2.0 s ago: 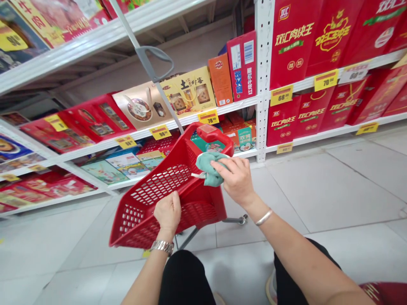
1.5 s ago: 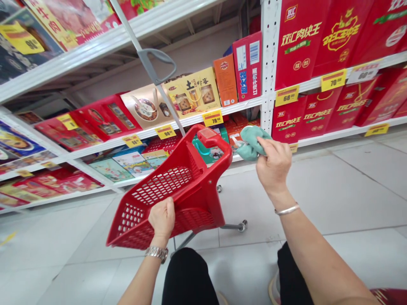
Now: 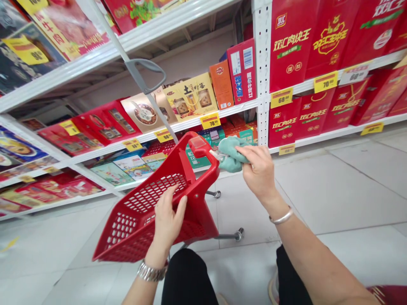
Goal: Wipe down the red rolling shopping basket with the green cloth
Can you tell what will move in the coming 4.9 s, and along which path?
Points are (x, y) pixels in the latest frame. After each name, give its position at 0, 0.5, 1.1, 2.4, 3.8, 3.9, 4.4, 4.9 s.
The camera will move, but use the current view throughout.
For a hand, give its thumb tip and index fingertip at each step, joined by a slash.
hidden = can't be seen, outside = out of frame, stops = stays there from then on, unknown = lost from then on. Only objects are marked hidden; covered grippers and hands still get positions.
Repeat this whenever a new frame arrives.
red rolling shopping basket: (160, 202) (160, 201) (164, 196) (185, 191) (181, 188) (181, 189) (180, 196) (178, 192)
green cloth: (233, 153) (204, 181) (223, 161) (210, 176) (193, 203) (183, 217) (211, 174) (217, 165)
left hand: (183, 198)/(179, 187) (198, 196)/(194, 191) (153, 208)/(166, 219) (164, 204)/(164, 218) (155, 203)/(152, 218) (155, 204)/(152, 218) (152, 202)/(147, 217) (121, 205)/(136, 194)
right hand: (248, 159)/(231, 150) (216, 178)/(201, 174) (238, 165)/(222, 157) (227, 178)/(208, 175) (206, 202)/(190, 203) (192, 221)/(181, 220) (227, 171)/(210, 169) (234, 167)/(216, 163)

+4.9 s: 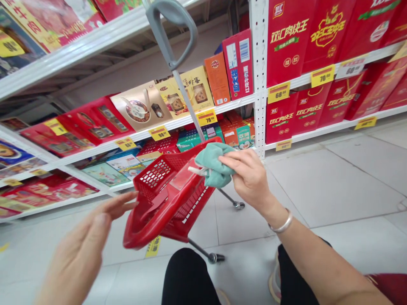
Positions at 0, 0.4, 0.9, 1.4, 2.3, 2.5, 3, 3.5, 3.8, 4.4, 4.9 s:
red rolling shopping basket: (174, 193) (168, 192) (166, 200) (155, 202) (173, 194) (164, 192) (172, 188) (167, 190) (168, 194) (172, 194) (172, 197)
green cloth: (215, 164) (187, 190) (222, 158) (182, 203) (215, 166) (191, 196) (221, 169) (192, 198) (196, 202) (213, 183) (208, 177)
left hand: (112, 210)/(129, 196) (169, 217)/(161, 215) (138, 241)/(133, 230) (121, 249)/(122, 237) (135, 208)/(137, 198) (132, 204)/(139, 198) (126, 201)/(135, 197) (119, 200)/(127, 200) (119, 209)/(125, 206) (119, 211)/(125, 206) (115, 209)/(120, 210)
right hand: (233, 165)/(214, 162) (202, 187)/(187, 186) (237, 161)/(221, 154) (197, 203)/(181, 203) (235, 167)/(214, 162) (207, 194)/(187, 194) (233, 167)/(218, 168) (210, 191)/(188, 194) (210, 188)/(192, 196) (226, 178)/(211, 178) (225, 177)/(209, 172)

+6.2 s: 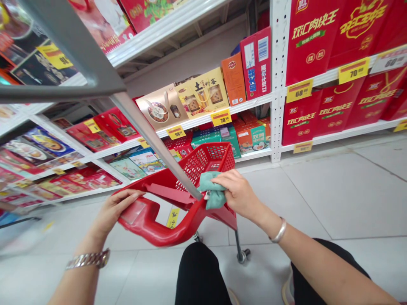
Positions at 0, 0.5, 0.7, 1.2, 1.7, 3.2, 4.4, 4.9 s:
red rolling shopping basket: (188, 190) (187, 187) (188, 186) (188, 185) (187, 183) hidden (183, 179) (182, 179)
green cloth: (213, 188) (217, 183) (216, 182) (228, 177) (214, 183) (210, 183) stops
left hand: (142, 195)/(142, 195) (147, 189)/(146, 193) (147, 188)/(146, 192) (146, 187)/(145, 190) (147, 186)/(148, 188) unknown
right hand: (225, 186)/(209, 185) (227, 181)/(213, 179) (226, 181)/(213, 180) (236, 177)/(227, 177) (228, 185)/(212, 180) (229, 185)/(210, 182) stops

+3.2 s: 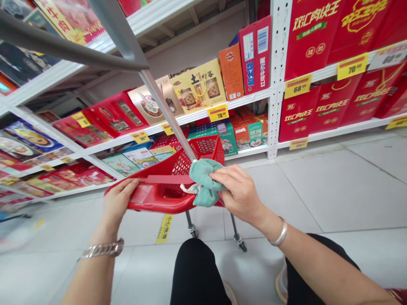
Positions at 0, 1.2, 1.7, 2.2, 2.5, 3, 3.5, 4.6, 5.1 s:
red rolling shopping basket: hidden (178, 176) (177, 176) (178, 176) (178, 175) (178, 175) (179, 175) (179, 174) (187, 182)
green cloth: (206, 180) (206, 181) (207, 182) (207, 181) (208, 182) (208, 181) (210, 180) (216, 175) (202, 188)
right hand: (225, 182)/(206, 179) (224, 184)/(205, 179) (225, 184)/(207, 180) (224, 184)/(208, 180) (225, 184)/(209, 179) (226, 184)/(211, 178) (225, 185)/(212, 177) (226, 178)/(216, 176) (211, 187)/(200, 184)

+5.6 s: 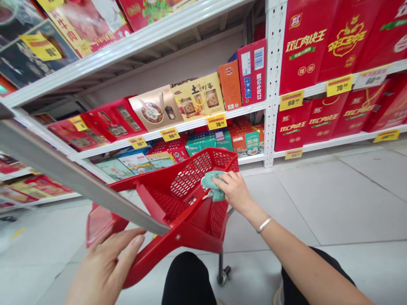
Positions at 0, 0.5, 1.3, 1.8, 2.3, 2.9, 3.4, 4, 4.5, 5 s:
red rolling shopping basket: (178, 203) (178, 200) (177, 196) (194, 204) (210, 212) (213, 242) (215, 249) (215, 249) (220, 242) (198, 246)
green cloth: (214, 184) (198, 197) (185, 194) (177, 205) (250, 207) (215, 247) (302, 243) (308, 224) (185, 258) (320, 236)
right hand: (219, 184)/(211, 181) (212, 192)/(197, 190) (192, 194)/(188, 196) (192, 205)/(178, 194) (264, 210)/(247, 196) (236, 253)/(210, 238) (325, 252)/(291, 228) (325, 231)/(302, 214) (194, 261)/(178, 248) (338, 249)/(312, 227)

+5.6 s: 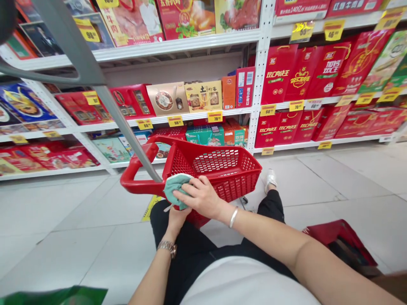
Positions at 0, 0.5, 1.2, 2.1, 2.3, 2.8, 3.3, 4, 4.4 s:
red rolling shopping basket: (200, 176) (201, 179) (203, 177) (196, 178) (192, 178) (197, 177) stops
green cloth: (177, 190) (252, 183) (188, 179) (230, 176) (242, 173) (199, 179) (225, 176) (213, 176) (212, 175)
left hand: (191, 206)/(187, 200) (191, 207)/(187, 200) (188, 206)/(184, 195) (184, 204)/(179, 195) (183, 203)/(178, 194) (186, 207)/(180, 196) (186, 205)/(181, 197) stops
right hand: (184, 197)/(175, 194) (260, 187)/(249, 183) (196, 178)/(185, 171) (232, 183)/(225, 176) (248, 180)/(239, 174) (206, 184)/(197, 181) (233, 183)/(223, 178) (211, 187)/(211, 182) (215, 182)/(210, 169)

